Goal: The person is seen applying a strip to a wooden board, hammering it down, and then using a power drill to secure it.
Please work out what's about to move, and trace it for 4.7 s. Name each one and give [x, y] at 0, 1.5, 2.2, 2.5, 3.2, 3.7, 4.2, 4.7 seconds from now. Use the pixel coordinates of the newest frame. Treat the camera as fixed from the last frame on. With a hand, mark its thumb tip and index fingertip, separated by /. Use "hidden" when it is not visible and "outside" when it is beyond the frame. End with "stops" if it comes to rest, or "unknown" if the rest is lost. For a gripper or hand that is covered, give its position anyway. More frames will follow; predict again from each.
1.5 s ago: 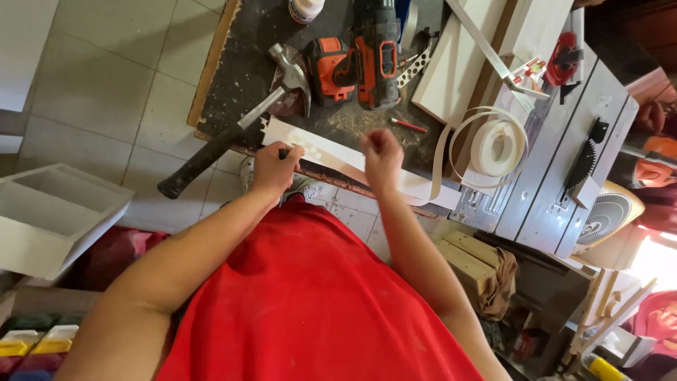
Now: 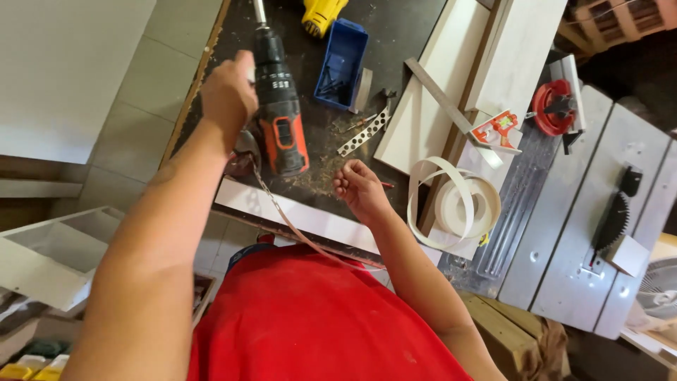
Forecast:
white edge banding strip: [301, 237] [301, 237] [301, 237] [301, 237] [301, 237] [301, 237] [310, 240] [343, 228]
small white bottle: [250, 72] [347, 191] [309, 98] [295, 63] stops
white bottle cap: hidden [271, 220] [214, 91] [242, 77] [264, 70] [257, 73] stops
black metal hole punch: hidden [254, 225] [191, 93] [225, 74] [257, 70] [217, 58] [247, 129] [274, 192]
left hand: [249, 81]/[250, 72] [282, 223]/[277, 207] [222, 103]/[207, 78] [244, 92]/[240, 65] [274, 87]/[270, 63] [260, 77]/[236, 59] [250, 208]/[249, 210] [277, 201]/[273, 195]
right hand: [345, 167]/[347, 173] [328, 207]/[342, 179] [282, 68]/[284, 47] [292, 65]/[290, 24] [256, 66]/[254, 61] [338, 111]/[336, 107] [337, 237]/[336, 234] [294, 227]/[289, 216]

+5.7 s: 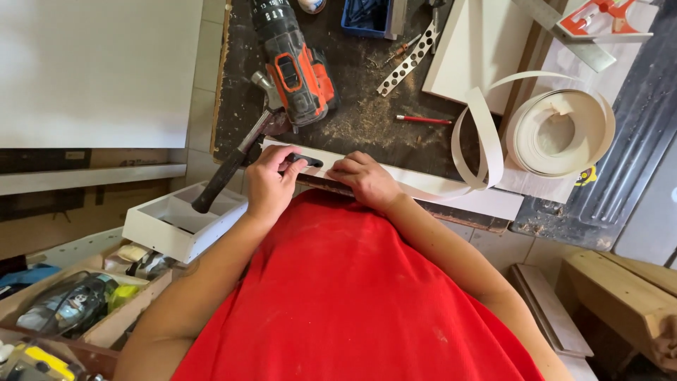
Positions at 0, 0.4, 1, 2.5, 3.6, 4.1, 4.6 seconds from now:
claw hammer with black grip: [243, 148] [243, 148] [243, 148] [243, 224] [296, 217] [340, 169] [329, 168]
black metal hole punch: [306, 160] [315, 165] [317, 174] [320, 168] [310, 170] hidden hidden
left hand: [305, 159]/[297, 151] [321, 167]/[318, 157] [326, 175]/[320, 163] [233, 261]/[229, 244] [284, 238]/[271, 230] [316, 180]/[312, 178] [312, 176]/[308, 180]
right hand: [334, 187]/[329, 176] [338, 179]/[331, 177] [321, 164]/[316, 161] [324, 158]/[314, 158] [318, 166]/[315, 164] [325, 172]/[318, 163] [325, 170]/[330, 165]

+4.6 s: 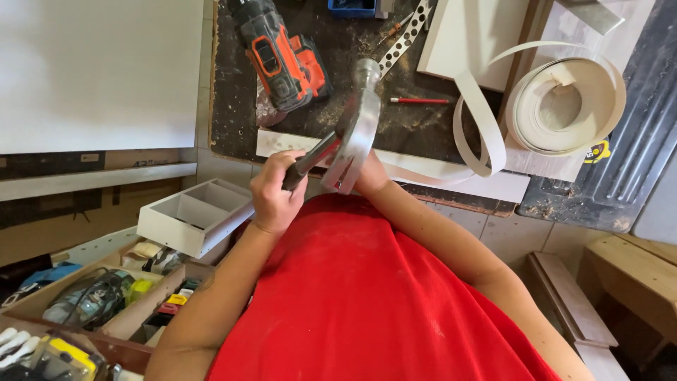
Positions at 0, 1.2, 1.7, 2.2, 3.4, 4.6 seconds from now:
claw hammer with black grip: [320, 151] [345, 148] [256, 217] [283, 223] [276, 154] [300, 148]
white edge banding strip: [404, 173] [409, 175] [405, 172] [402, 172] [384, 166] [382, 167]
black metal hole punch: hidden hidden [325, 162] hidden [261, 150] hidden
left hand: [304, 161]/[300, 164] [324, 163]/[322, 161] [248, 267]/[243, 249] [276, 258]/[267, 249] [254, 161]/[254, 169] [284, 160]/[277, 161]
right hand: [323, 157]/[329, 152] [325, 151]/[331, 156] [329, 155]/[325, 151] [328, 155]/[326, 155] [298, 156]/[304, 154] [296, 153]/[292, 145]

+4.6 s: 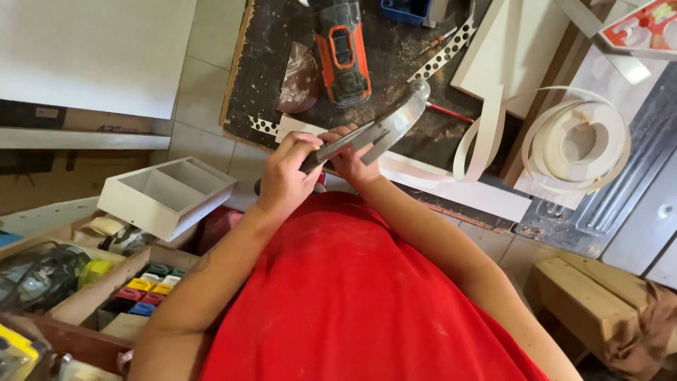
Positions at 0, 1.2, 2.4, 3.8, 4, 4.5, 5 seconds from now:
claw hammer with black grip: [344, 143] [270, 206] [270, 140] [268, 130] [274, 127] [277, 128] [224, 198]
white edge banding strip: [407, 173] [405, 170] [393, 163] stops
left hand: [323, 152]/[317, 153] [266, 232]/[247, 226] [298, 160]/[285, 158] [298, 149]/[291, 142] [302, 149]/[293, 141] [304, 147]/[294, 139] [226, 228]/[214, 227]
right hand: [321, 146]/[319, 137] [326, 141]/[320, 136] [300, 143]/[299, 136] [311, 148]/[312, 147] [310, 147]/[310, 144] [293, 148]/[295, 139] [296, 151]/[295, 143]

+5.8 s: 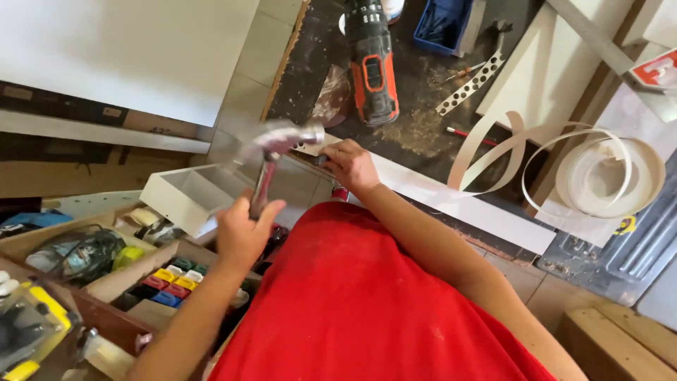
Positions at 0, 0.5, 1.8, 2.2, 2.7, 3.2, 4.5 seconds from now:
claw hammer with black grip: [264, 180] [298, 132] [294, 119] [301, 121] [234, 188] [261, 188] [264, 129]
black metal hole punch: [320, 160] [311, 149] [309, 139] [308, 143] [308, 152] hidden [302, 146]
left hand: [283, 204]/[261, 212] [314, 153]/[307, 143] [311, 144]/[304, 139] [315, 144]/[306, 137] [236, 211]/[226, 211] [263, 204]/[241, 209] [291, 147]/[286, 144]
right hand: [321, 161]/[321, 151] [314, 150]/[312, 138] [328, 151]/[330, 146] [311, 146]/[309, 136] [310, 150]/[309, 141] [309, 149]/[309, 142] [342, 150]/[339, 153]

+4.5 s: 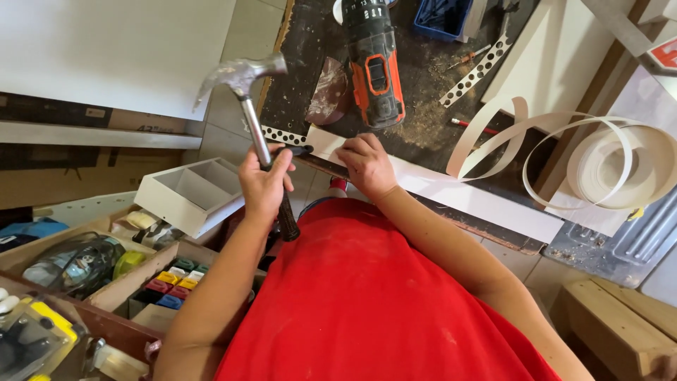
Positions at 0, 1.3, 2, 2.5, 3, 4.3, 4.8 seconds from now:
claw hammer with black grip: [257, 135] [290, 133] [222, 229] [256, 200] [274, 148] [287, 126] [303, 130]
black metal hole punch: [298, 150] [306, 150] [308, 153] [308, 153] [305, 155] [317, 145] [315, 149]
left hand: [287, 153]/[282, 149] [314, 150]/[304, 148] [242, 244]/[223, 236] [263, 221]/[239, 226] [297, 166]/[293, 153] [310, 145]/[306, 142] [325, 148]/[318, 143]
right hand: [340, 151]/[337, 154] [310, 151]/[309, 140] [308, 154]/[312, 144] [308, 155]/[311, 145] [311, 155]/[313, 144] [327, 155]/[333, 137] [319, 152]/[320, 139]

